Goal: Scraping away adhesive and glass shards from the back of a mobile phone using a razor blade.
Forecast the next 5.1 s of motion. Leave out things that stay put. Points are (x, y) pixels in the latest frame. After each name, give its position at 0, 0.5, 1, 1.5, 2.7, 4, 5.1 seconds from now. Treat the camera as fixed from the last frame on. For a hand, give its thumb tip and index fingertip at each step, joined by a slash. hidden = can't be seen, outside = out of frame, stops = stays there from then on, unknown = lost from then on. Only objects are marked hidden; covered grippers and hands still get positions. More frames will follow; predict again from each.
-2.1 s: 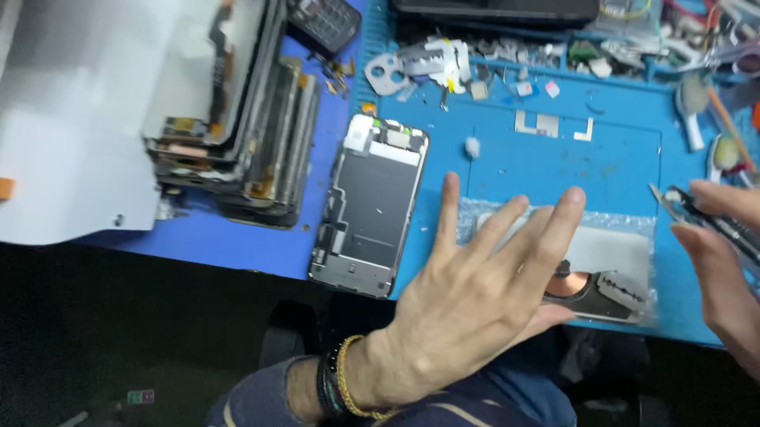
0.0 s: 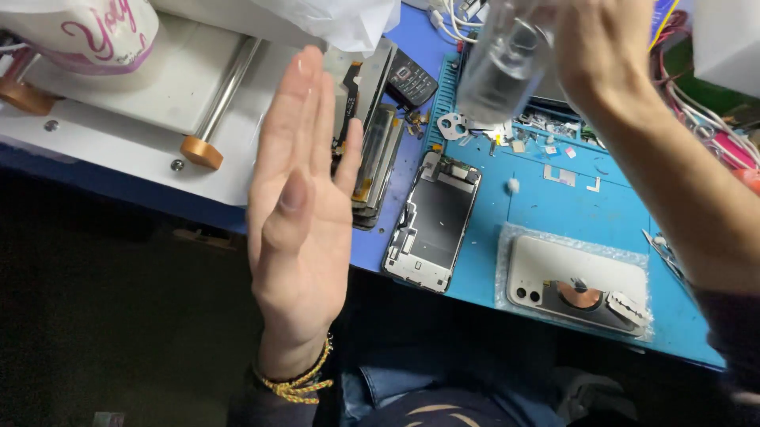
white iPhone with broken back glass: (576, 282) (576, 282) (576, 282) (576, 282) (576, 282) (576, 282) (583, 314)
double-edge razor blade: (626, 310) (626, 310) (626, 310) (626, 310) (626, 310) (626, 310) (621, 328)
clear plastic bottle: (503, 65) outside hidden hidden hidden hidden hidden
left hand: (302, 185)/(301, 72) (440, 176)/(417, 138) (574, 306)/(563, 184) outside/(687, 327) outside/(667, 330) (615, 361)/(630, 242) (586, 353)/(594, 257)

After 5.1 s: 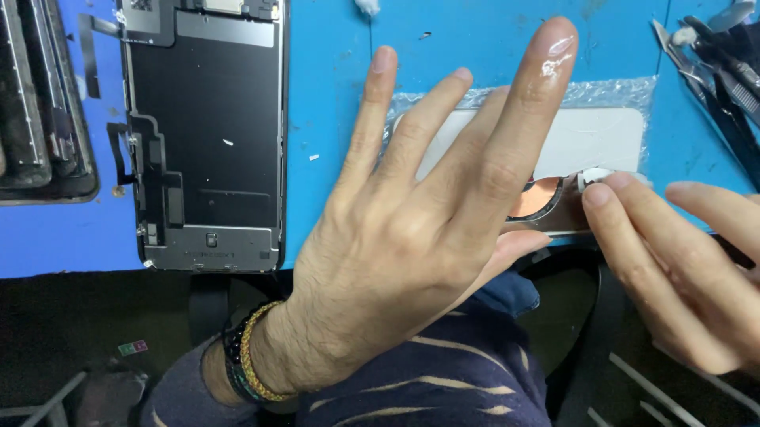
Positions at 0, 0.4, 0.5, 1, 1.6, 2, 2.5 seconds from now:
white iPhone with broken back glass: (537, 172) (537, 169) (543, 167) (535, 167) (543, 163) (541, 161) (547, 160)
left hand: (535, 249)/(524, 101) (521, 250)/(530, 92) (515, 251)/(530, 94) (535, 249)/(518, 113) (521, 250)/(515, 99) (536, 243)/(514, 91) (533, 241)/(522, 91)
right hand: (650, 226)/(601, 196) (653, 214)/(589, 185) (637, 210)/(588, 181) (633, 197)/(589, 176) (618, 189)/(603, 159) (631, 207)/(600, 174) (613, 193)/(605, 163)

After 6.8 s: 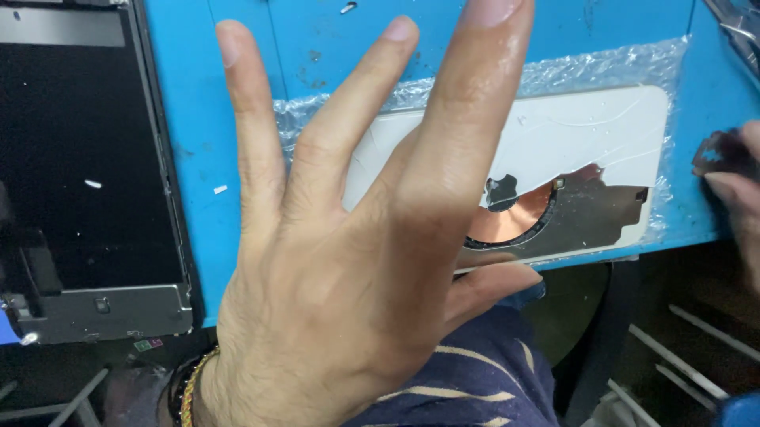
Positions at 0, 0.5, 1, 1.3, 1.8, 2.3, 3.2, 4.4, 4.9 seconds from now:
white iPhone with broken back glass: (501, 186) (525, 178) (560, 183) (603, 226) (603, 239) (568, 250) (621, 331) (606, 305) (597, 309)
bubble wrap sheet: (532, 78) (532, 78) (532, 78) (596, 85) (599, 88) (530, 130) (530, 275) (535, 224) (530, 226)
double-edge razor blade: hidden (710, 154) (712, 134) outside outside outside (727, 150) (641, 234) (622, 230)
left hand: (506, 286)/(499, 74) (505, 307)/(428, 41) (474, 301)/outside (476, 328)/(710, 17) (473, 338)/(633, 46) (497, 328)/(518, 165) outside (531, 322)/(559, 312) (527, 321)/(550, 309)

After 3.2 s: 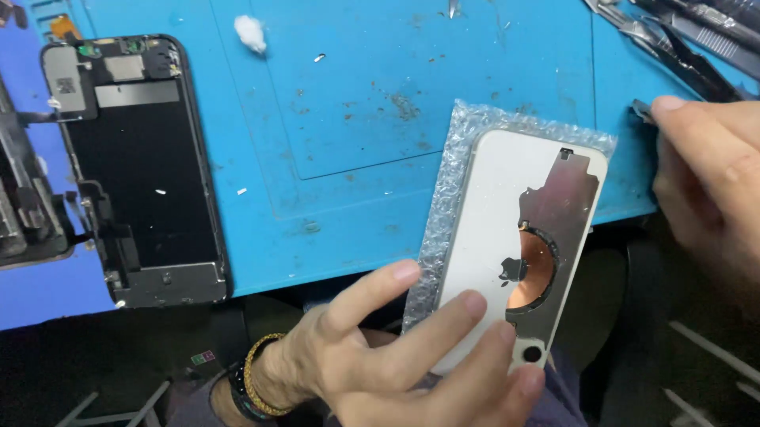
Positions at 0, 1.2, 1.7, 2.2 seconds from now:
white iPhone with broken back glass: (517, 263) (480, 233) (473, 236) (463, 235)
bubble wrap sheet: (442, 225) (449, 182) stops
double-edge razor blade: (642, 110) (608, 206) (570, 198) (560, 198)
left hand: (499, 365)/(537, 365) (433, 258)/(446, 244) (428, 257)/(439, 242) (426, 264)/(434, 246)
right hand: (674, 163)/(666, 114) (617, 215)/(612, 215) (598, 251)/(582, 201) (583, 253)/(572, 194)

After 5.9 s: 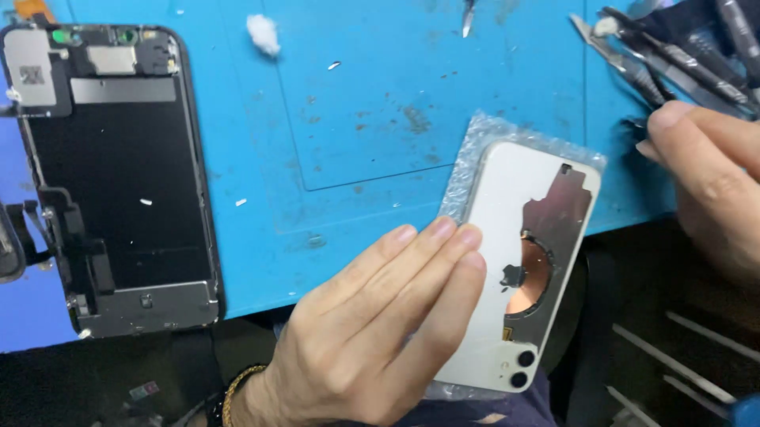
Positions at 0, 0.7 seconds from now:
white iPhone with broken back glass: (517, 267) (564, 303)
bubble wrap sheet: (456, 202) (494, 224)
double-edge razor blade: (636, 128) (677, 166)
metal scalpel: (623, 69) (671, 104)
left hand: (455, 286)/(476, 247) (488, 315)/(512, 277)
right hand: (680, 163)/(661, 146) (709, 146)/(742, 122)

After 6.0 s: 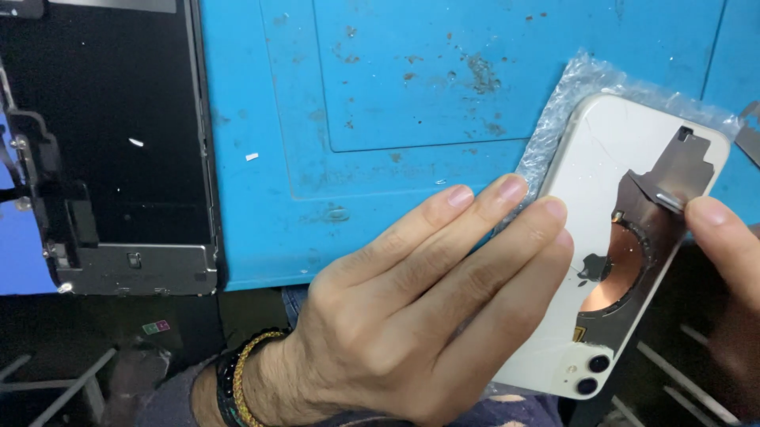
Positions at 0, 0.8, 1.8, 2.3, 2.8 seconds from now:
metal scalpel: (671, 203) (743, 210) (658, 206) (668, 202) (668, 200)
left hand: (512, 274)/(554, 223) (532, 283)/(562, 233) (520, 278)/(556, 234) (525, 280)/(552, 238) (525, 282)/(555, 242)
right hand: (695, 203)/(704, 132) (695, 213)/(655, 232) (678, 219)/(651, 251) (688, 219)/(648, 245) (694, 207)/(689, 185)

